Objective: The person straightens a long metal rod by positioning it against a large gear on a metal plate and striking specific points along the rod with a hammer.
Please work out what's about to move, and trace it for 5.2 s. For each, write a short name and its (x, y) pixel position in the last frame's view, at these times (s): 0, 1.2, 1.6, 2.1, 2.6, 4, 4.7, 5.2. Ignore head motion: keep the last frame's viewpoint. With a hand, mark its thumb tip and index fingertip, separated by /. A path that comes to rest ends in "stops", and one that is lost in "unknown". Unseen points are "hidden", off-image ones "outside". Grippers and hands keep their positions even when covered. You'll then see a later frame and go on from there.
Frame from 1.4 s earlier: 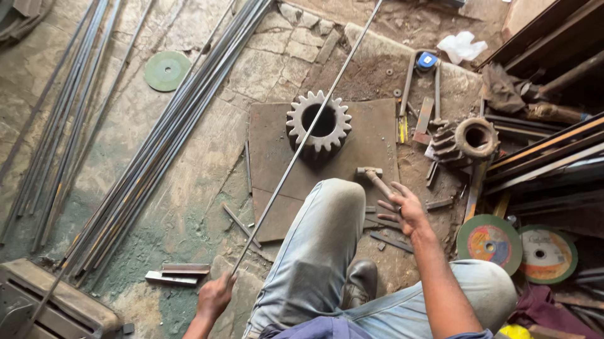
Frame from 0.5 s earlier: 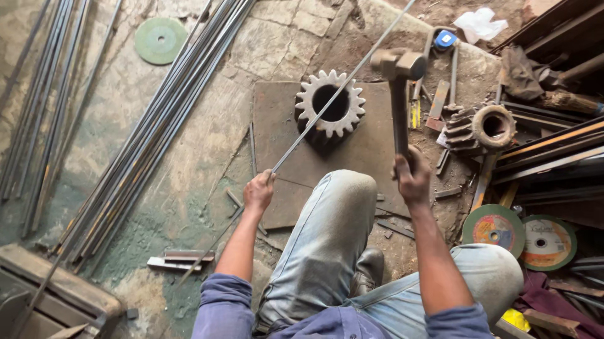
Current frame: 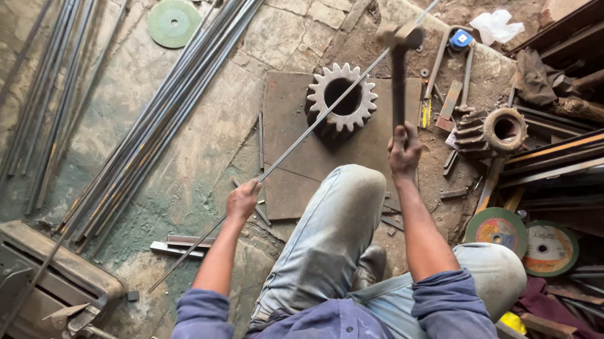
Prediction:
long square metal rod: (311, 128) (385, 75) (516, 64) (573, 63) (382, 85) (341, 119) (480, 65) (581, 67)
hammer: (399, 80) (383, 136) (378, 128) (376, 138) (383, 135) (379, 119) (380, 124) (383, 127)
left hand: (260, 184)/(258, 182) (323, 164)/(318, 170) (494, 121)/(511, 133) (564, 89)/(573, 128) (338, 154)/(336, 167) (261, 229)/(257, 233) (447, 138)/(457, 149) (558, 93)/(586, 122)
right hand: (400, 129)/(394, 129) (387, 164)/(391, 168) (377, 176)/(393, 167) (385, 176)/(398, 169) (383, 171)/(378, 177) (388, 152)/(391, 165) (384, 173)/(393, 172) (383, 175)/(394, 167)

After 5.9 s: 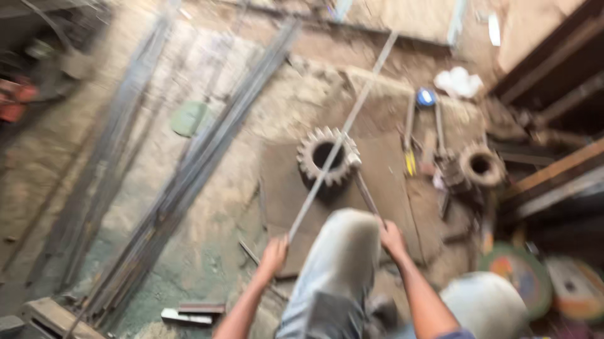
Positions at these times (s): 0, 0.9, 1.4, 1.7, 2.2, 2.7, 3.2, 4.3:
long square metal rod: (341, 141) (347, 102) (357, 119) (304, 162) (306, 169) (306, 167) (304, 177) (296, 185)
hammer: (364, 190) (353, 182) (363, 186) (348, 184) (354, 186) (354, 184) (364, 184) (362, 185)
left hand: (286, 231)/(287, 240) (307, 168)/(302, 172) (309, 176)/(305, 177) (282, 193)/(280, 191) (272, 205)/(271, 203) (272, 204)/(271, 204) (278, 203)/(277, 202) (267, 214)/(264, 213)
right hand: (373, 212)/(375, 220) (360, 198)/(364, 207) (356, 205)/(361, 210) (355, 207)/(356, 212) (359, 205)/(361, 221) (358, 203)/(360, 221) (365, 202)/(367, 220) (368, 201)/(367, 221)

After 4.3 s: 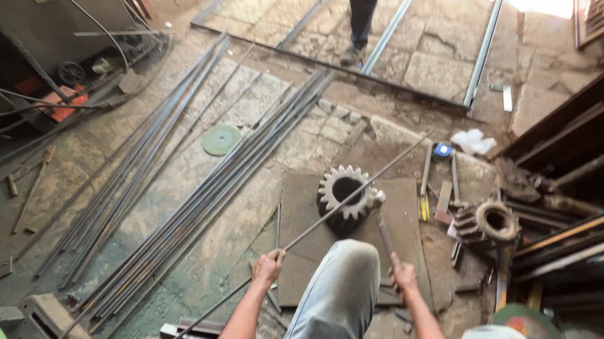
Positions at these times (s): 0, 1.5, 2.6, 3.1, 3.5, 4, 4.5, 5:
long square metal rod: (316, 224) (292, 276) (255, 309) (324, 225) (368, 174) (360, 173) (356, 177) (372, 165)
hammer: (385, 232) (399, 200) (397, 181) (394, 227) (392, 239) (384, 233) stops
left hand: (284, 250)/(281, 249) (258, 317)/(256, 317) outside (295, 277)/(285, 269) (312, 255)/(308, 248) (273, 263)/(273, 254) (259, 266)/(257, 266) (316, 240)/(316, 247)
right hand: (391, 249)/(388, 271) (408, 237)/(403, 248) (400, 212)/(398, 220) (396, 262)/(410, 261) (397, 277)/(409, 267) (389, 271)/(400, 263) (390, 271)/(401, 263) (390, 269)/(402, 258)

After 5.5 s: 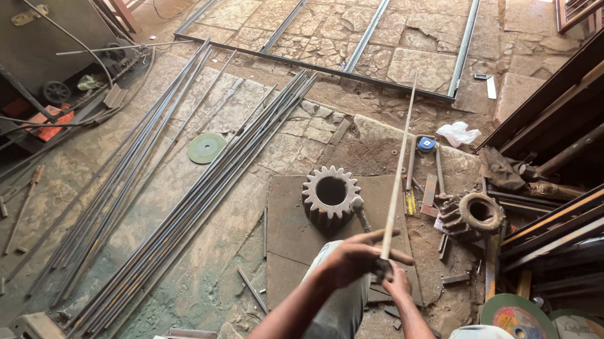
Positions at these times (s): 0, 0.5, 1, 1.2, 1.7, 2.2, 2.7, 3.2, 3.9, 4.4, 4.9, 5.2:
long square metal rod: (403, 151) (411, 151) (425, 145) (442, 140) (441, 146) (382, 163) (360, 181) (360, 183) (360, 174) (364, 167) (419, 150) (434, 141)
hammer: (364, 221) (367, 225) (363, 222) (371, 236) (365, 231) (375, 241) (392, 219) (367, 225) (376, 226) (378, 249) (372, 231) (377, 239)
left hand: (378, 250)/(399, 231) (394, 242)/(419, 236) (428, 218)/(454, 208) (457, 205)/(486, 210) (448, 195)/(471, 201) (344, 221)/(353, 231) (318, 255)/(311, 260) (325, 248)/(319, 253) (309, 266)/(302, 270) (320, 249)/(319, 259) (414, 228)/(437, 205) (439, 198)/(469, 195)
right hand: (377, 269)/(383, 263) (379, 262)/(386, 265) (377, 263)/(386, 254) (377, 265)/(388, 257) (376, 273)/(389, 269) (380, 279)/(383, 274) (389, 256)/(386, 263) (374, 248)/(374, 255) (379, 252)/(382, 268) (381, 267)/(381, 280) (380, 272)/(379, 278) (381, 269)/(389, 264)

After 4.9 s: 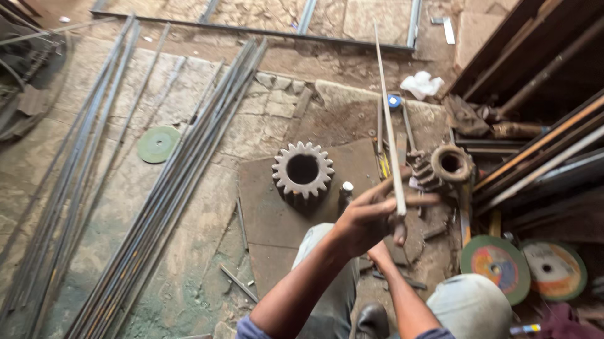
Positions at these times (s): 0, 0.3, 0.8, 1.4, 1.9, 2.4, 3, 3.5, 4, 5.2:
long square metal rod: (387, 111) (402, 98) (403, 96) (348, 127) (317, 169) (330, 155) (317, 175) (310, 186) (317, 140) (317, 136)
hammer: (348, 196) (354, 203) (354, 208) (363, 221) (361, 213) (370, 188) (336, 173) (344, 188) (340, 205) (362, 209)
left hand: (392, 200)/(413, 168) (416, 163)/(446, 153) (422, 141)/(441, 164) (323, 206)/(322, 218) (251, 304)/(247, 308) (292, 227)/(291, 226) (277, 255)/(275, 253) (247, 309)/(248, 312) (281, 224)/(279, 215) (280, 230)/(282, 236)
right hand: (361, 235)/(361, 240) (362, 232)/(369, 225) (361, 235)/(368, 230) (367, 247)/(369, 255) (367, 233)/(366, 247) (379, 221)/(374, 235) (349, 203)/(349, 216) (355, 208)/(357, 218) (354, 226)/(354, 236) (363, 220)/(369, 209)

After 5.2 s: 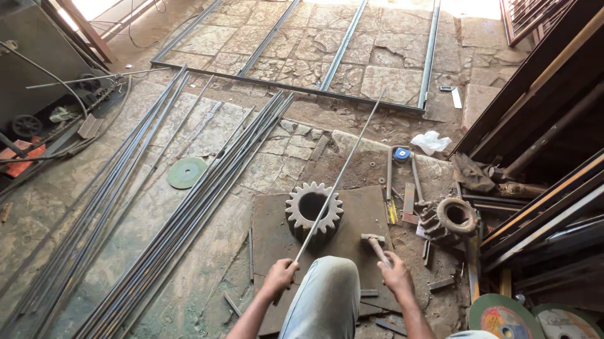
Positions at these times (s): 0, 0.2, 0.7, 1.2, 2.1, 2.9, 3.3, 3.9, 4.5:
long square metal rod: (340, 176) (344, 176) (379, 171) (379, 168) (375, 162) (392, 171) (402, 166) (428, 160) (401, 164)
left hand: (297, 262)/(298, 269) (310, 253)/(315, 253) (365, 257)/(385, 221) (364, 242)/(382, 214) (360, 232)/(382, 213) (391, 263)/(409, 229) (406, 239)/(427, 230) (445, 206)/(465, 229) (400, 200)/(429, 222)
right hand: (380, 262)/(386, 251) (376, 262)/(383, 253) (377, 257)/(386, 259) (379, 260)/(384, 255) (384, 263)/(385, 253) (387, 250)/(381, 252) (383, 253)/(380, 252) (387, 271)/(390, 270) (388, 273)/(394, 271)

